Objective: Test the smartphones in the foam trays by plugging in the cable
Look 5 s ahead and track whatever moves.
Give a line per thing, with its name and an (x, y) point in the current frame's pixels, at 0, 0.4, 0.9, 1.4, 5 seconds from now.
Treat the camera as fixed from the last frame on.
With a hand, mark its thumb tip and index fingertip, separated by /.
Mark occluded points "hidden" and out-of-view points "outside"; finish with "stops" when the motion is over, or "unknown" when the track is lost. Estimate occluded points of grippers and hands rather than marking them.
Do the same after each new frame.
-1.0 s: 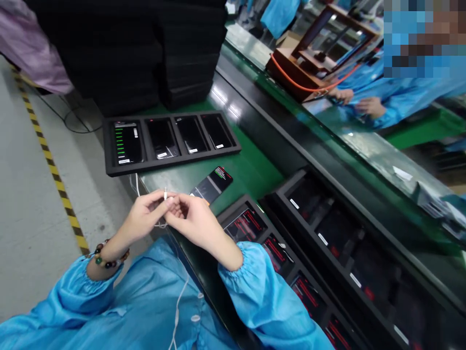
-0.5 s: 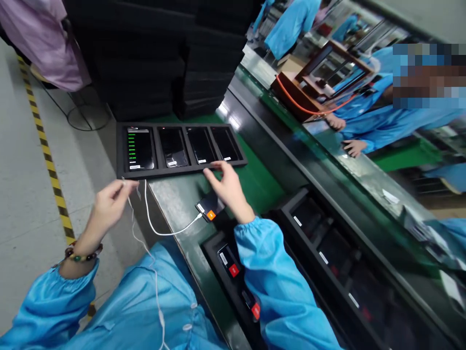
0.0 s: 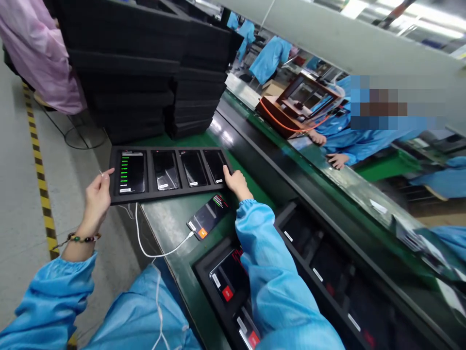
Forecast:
black foam tray: (172, 172) (178, 184) (177, 184) (179, 184) hidden
black smartphone: (132, 171) (136, 181) (137, 181) (142, 181) hidden
black smartphone: (165, 170) (172, 181) (171, 181) (175, 181) hidden
black smartphone: (193, 168) (200, 183) (200, 182) (202, 182) hidden
black smartphone: (216, 166) (227, 183) (225, 181) (229, 182) hidden
white earphone cable: (158, 297) (169, 314) (165, 325) (160, 331) hidden
left hand: (108, 172)/(113, 171) (116, 180)/(118, 178) (89, 192)/(98, 191) (109, 195)/(115, 195) unknown
right hand: (224, 167)/(233, 174) (231, 187)/(243, 196) (225, 183)/(233, 180) (229, 196)/(237, 186) unknown

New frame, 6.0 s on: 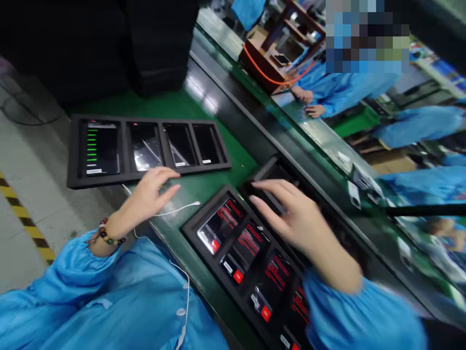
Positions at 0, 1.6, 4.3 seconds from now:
black foam tray: (153, 149) (153, 149) (160, 158)
black smartphone: (102, 148) (101, 155) (104, 164)
black smartphone: (146, 147) (146, 162) (152, 169)
black smartphone: (180, 146) (180, 146) (184, 165)
left hand: (174, 184)/(174, 177) (92, 154)/(94, 153) (81, 151)/(75, 143)
right hand: (257, 201)/(253, 187) (144, 150)/(151, 155) (213, 128)/(210, 148)

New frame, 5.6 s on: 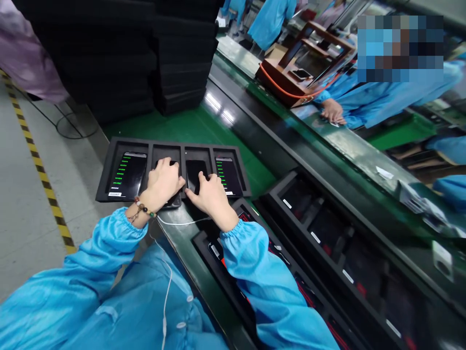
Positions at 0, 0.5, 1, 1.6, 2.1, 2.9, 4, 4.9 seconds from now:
white charging cable: (182, 224) (182, 224) (182, 224) (182, 224) (182, 224) (182, 224) (159, 242) (122, 235)
left hand: (179, 176)/(177, 169) (180, 176)/(176, 170) (175, 178)/(170, 164) (178, 186)/(179, 173) (135, 189)/(134, 177) (142, 225)/(141, 228) (158, 241)/(159, 243) (122, 205)/(133, 211)
right hand: (187, 190)/(202, 172) (187, 186)/(201, 175) (199, 193)/(205, 175) (208, 202)/(200, 190) (222, 188)/(214, 178) (214, 194)/(207, 185) (205, 198)/(200, 188) (127, 157)/(132, 154)

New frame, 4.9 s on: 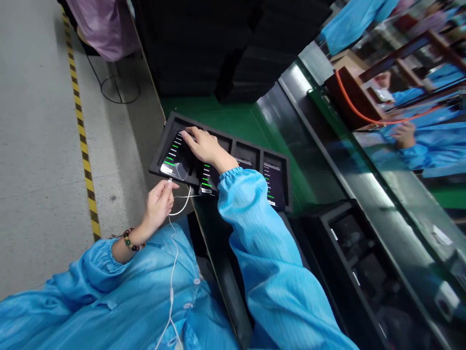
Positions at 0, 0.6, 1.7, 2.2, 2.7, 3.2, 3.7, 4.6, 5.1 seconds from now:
white charging cable: hidden hidden hidden hidden hidden (188, 222) (228, 212) (208, 208) (209, 206)
left hand: (176, 181)/(176, 189) (177, 179)/(178, 186) (168, 171)/(173, 189) unknown
right hand: (182, 133)/(183, 131) (179, 129)/(183, 130) (180, 124)/(185, 132) (206, 128)/(202, 130) (237, 150)/(230, 152) (214, 142)/(213, 144) (216, 144)/(213, 144) (210, 166)/(213, 151) (208, 175)/(214, 148)

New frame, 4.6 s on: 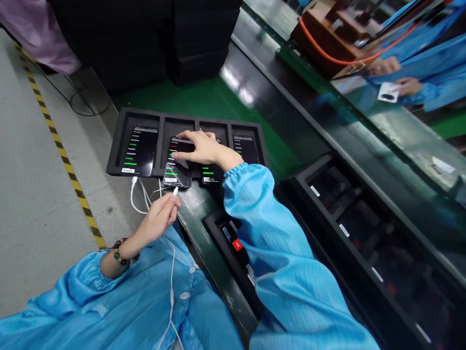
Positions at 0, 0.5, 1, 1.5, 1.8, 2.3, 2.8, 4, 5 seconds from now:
black foam tray: (191, 146) (191, 146) (191, 146) (191, 146) (191, 146) (191, 146) (191, 146) (186, 145) (166, 146)
black smartphone: (211, 165) (211, 165) (211, 165) (211, 165) (211, 165) (211, 165) (211, 165) (211, 157) (190, 160)
black smartphone: (246, 151) (246, 151) (246, 151) (246, 151) (246, 151) (246, 151) (246, 151) (245, 155) (229, 155)
white charging cable: (173, 197) (173, 195) (169, 200) (152, 188) stops
white charging cable: hidden hidden hidden hidden (151, 195) (163, 195) (201, 203) hidden (185, 193)
left hand: (180, 195)/(179, 208) (184, 190)/(183, 200) (177, 197)/(183, 197) (167, 195)/(169, 192) (144, 193)/(148, 188) (171, 196)/(176, 190) (209, 205)/(206, 212) (203, 174)/(203, 176) (198, 187)/(195, 197)
right hand: (172, 156)/(176, 140) (174, 165)/(176, 137) (147, 164)/(144, 151) (151, 163)/(147, 153) (152, 186)/(158, 189) (163, 200)/(164, 205) (217, 170)/(227, 164) (243, 144)/(253, 140) (199, 135)/(204, 127)

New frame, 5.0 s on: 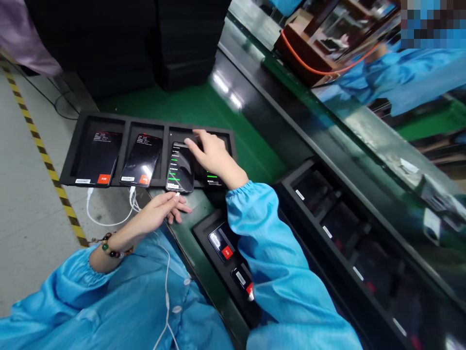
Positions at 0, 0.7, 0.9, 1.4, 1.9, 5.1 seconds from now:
white charging cable: (174, 201) (175, 207) (175, 206) (165, 204) stops
white earphone cable: (166, 282) (166, 282) (166, 282) (166, 282) (166, 282) outside
left hand: (187, 195)/(185, 205) (189, 193)/(185, 200) (192, 189)/(186, 200) (187, 210)/(183, 201) (251, 234)/(256, 217) unknown
right hand: (187, 142)/(193, 134) (173, 137)/(179, 140) (175, 134)/(180, 142) (275, 215)/(267, 199) outside outside

